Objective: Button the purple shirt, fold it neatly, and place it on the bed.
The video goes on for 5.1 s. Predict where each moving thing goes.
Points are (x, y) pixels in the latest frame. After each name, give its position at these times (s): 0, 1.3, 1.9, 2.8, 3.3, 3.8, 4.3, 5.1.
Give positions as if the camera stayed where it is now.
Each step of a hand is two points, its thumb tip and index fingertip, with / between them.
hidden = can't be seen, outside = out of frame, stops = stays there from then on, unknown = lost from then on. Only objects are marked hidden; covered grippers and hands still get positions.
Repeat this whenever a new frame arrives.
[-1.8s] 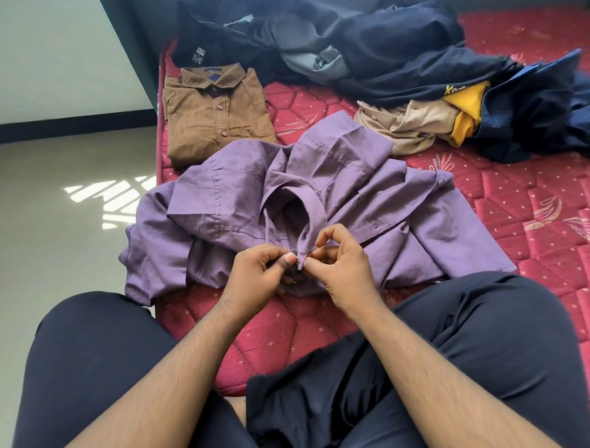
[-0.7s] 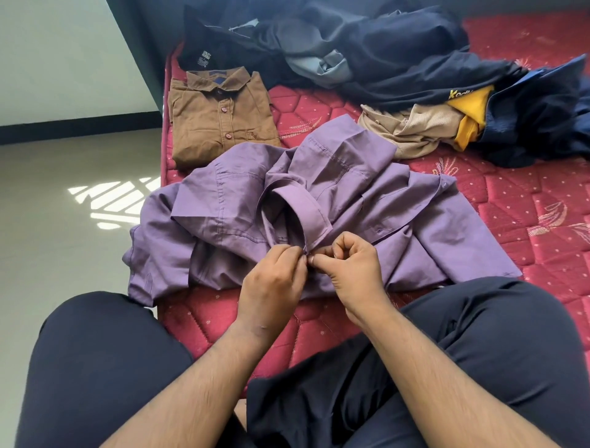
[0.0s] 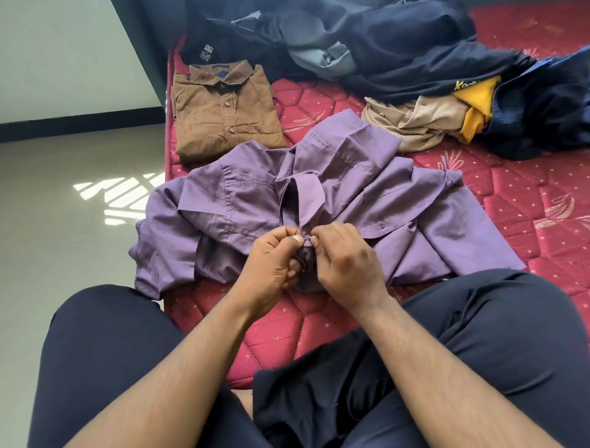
purple button-up shirt: (318, 211) (332, 167) (307, 219) (301, 238) (307, 241) (295, 242) (305, 240) (315, 233)
left hand: (300, 240)/(301, 241) outside (160, 192)/(164, 191) (254, 246)/(251, 223) (221, 266)/(232, 250) (219, 262)/(214, 227) (225, 262)/(190, 231) (209, 249)/(221, 246)
right hand: (318, 235)/(318, 239) (348, 83)/(334, 79) (417, 197)/(405, 188) (356, 176)/(365, 183) (469, 169)/(433, 157) (367, 195)/(362, 195) (422, 224)/(416, 234) (256, 268)/(254, 263)

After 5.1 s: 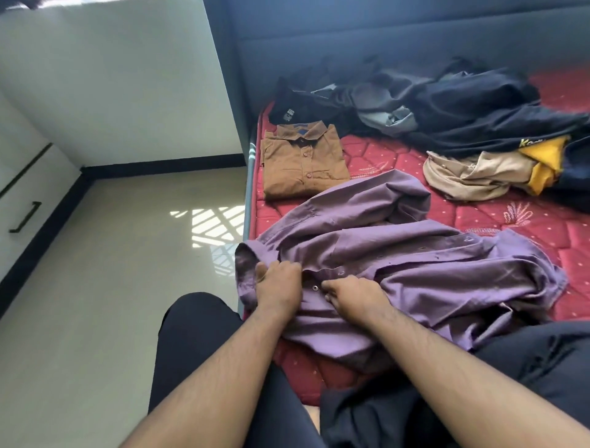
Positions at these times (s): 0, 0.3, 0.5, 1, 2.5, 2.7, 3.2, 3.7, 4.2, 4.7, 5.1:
left hand: (288, 272)/(296, 271) (309, 279)/(309, 284) (309, 278)/(309, 285) (310, 277)/(313, 285) (312, 275)/(320, 276) (311, 276)/(318, 280) (314, 278)/(316, 264) (306, 270)/(311, 267) (302, 266)/(303, 262) (285, 283)/(303, 268) (309, 267)/(309, 263)
right hand: (327, 293)/(324, 289) (334, 315)/(339, 309) (326, 299)/(330, 301) (320, 282)/(317, 286) (321, 278)/(325, 276) (321, 277)/(313, 261) (318, 257)/(324, 263) (315, 261)/(320, 261) (316, 259)/(316, 261) (313, 274)/(327, 259) (333, 289)/(335, 291)

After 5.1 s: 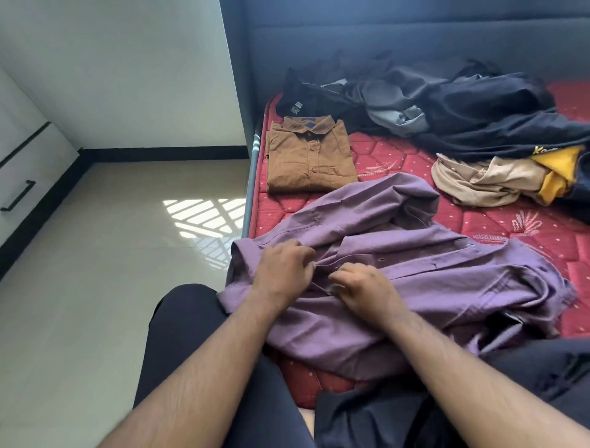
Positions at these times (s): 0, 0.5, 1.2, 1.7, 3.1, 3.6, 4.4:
left hand: (311, 262)/(311, 258) (297, 279)/(292, 284) (309, 287)/(295, 293) (333, 282)/(331, 283) (332, 276)/(338, 275) (333, 277)/(339, 273) (336, 280)/(341, 275)
right hand: (335, 287)/(337, 288) (337, 282)/(342, 285) (347, 290)/(347, 293) (350, 280)/(344, 282) (347, 279)/(344, 279) (343, 283)/(342, 278) (347, 286)/(341, 280)

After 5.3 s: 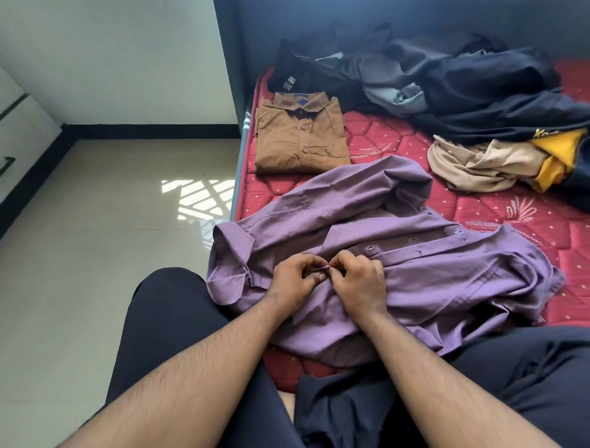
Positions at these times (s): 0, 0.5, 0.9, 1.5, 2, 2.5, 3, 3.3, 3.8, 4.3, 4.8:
purple button-up shirt: (380, 257) (372, 256) (368, 260) (369, 269) (367, 267) (370, 268) (371, 268) (370, 267) (371, 269) (369, 268) (360, 267)
left hand: (322, 278)/(326, 266) (319, 275)/(326, 265) (309, 286)/(303, 255) (363, 259)/(362, 258) (355, 254)/(352, 262) (360, 260)/(364, 252) (374, 252)/(380, 250) (370, 256)/(382, 252) (371, 261)/(380, 252) (365, 268)/(371, 262) (304, 274)/(317, 266)
right hand: (332, 273)/(334, 272) (335, 269)/(340, 272) (374, 269)/(381, 269) (380, 259)/(378, 256) (381, 264)/(371, 261) (390, 256)/(381, 260) (388, 260)/(380, 260) (385, 258)/(378, 258) (381, 254)/(379, 257) (381, 254)/(382, 260) (376, 283)/(376, 262)

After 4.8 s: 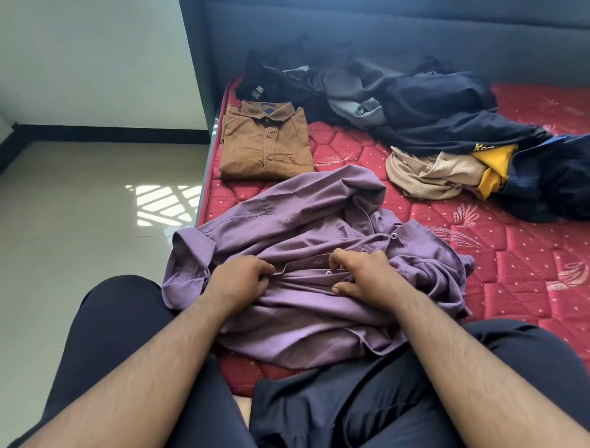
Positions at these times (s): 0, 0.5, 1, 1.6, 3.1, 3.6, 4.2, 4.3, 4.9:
left hand: (264, 278)/(277, 270) (318, 266)/(322, 264) (318, 259)/(322, 260) (324, 254)/(328, 254) (338, 265)/(338, 266) (336, 249)/(335, 255) (339, 243)/(338, 248) (339, 240)/(336, 246) (334, 232)/(331, 240)
right hand: (332, 284)/(333, 264) (341, 280)/(340, 277) (338, 255)/(337, 258) (340, 263)/(335, 262) (357, 269)/(344, 254) (355, 252)/(354, 250) (354, 264)/(351, 252) (357, 255)/(352, 242) (361, 243)/(352, 234)

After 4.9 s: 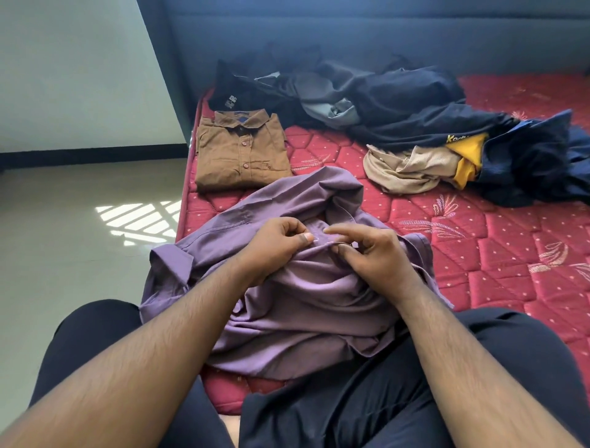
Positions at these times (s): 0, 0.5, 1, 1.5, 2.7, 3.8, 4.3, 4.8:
left hand: (311, 236)/(309, 244) (319, 250)/(323, 247) (315, 256)/(316, 252) (318, 258)/(314, 257) (320, 249)/(315, 233) (319, 251)/(316, 257) (313, 242)/(311, 251) (321, 247)/(325, 245)
right hand: (339, 245)/(328, 236) (334, 250)/(327, 249) (323, 257)/(316, 249) (326, 251)/(333, 254) (325, 242)/(334, 248) (340, 280)/(340, 279) (333, 253)/(331, 245) (333, 248)/(331, 239)

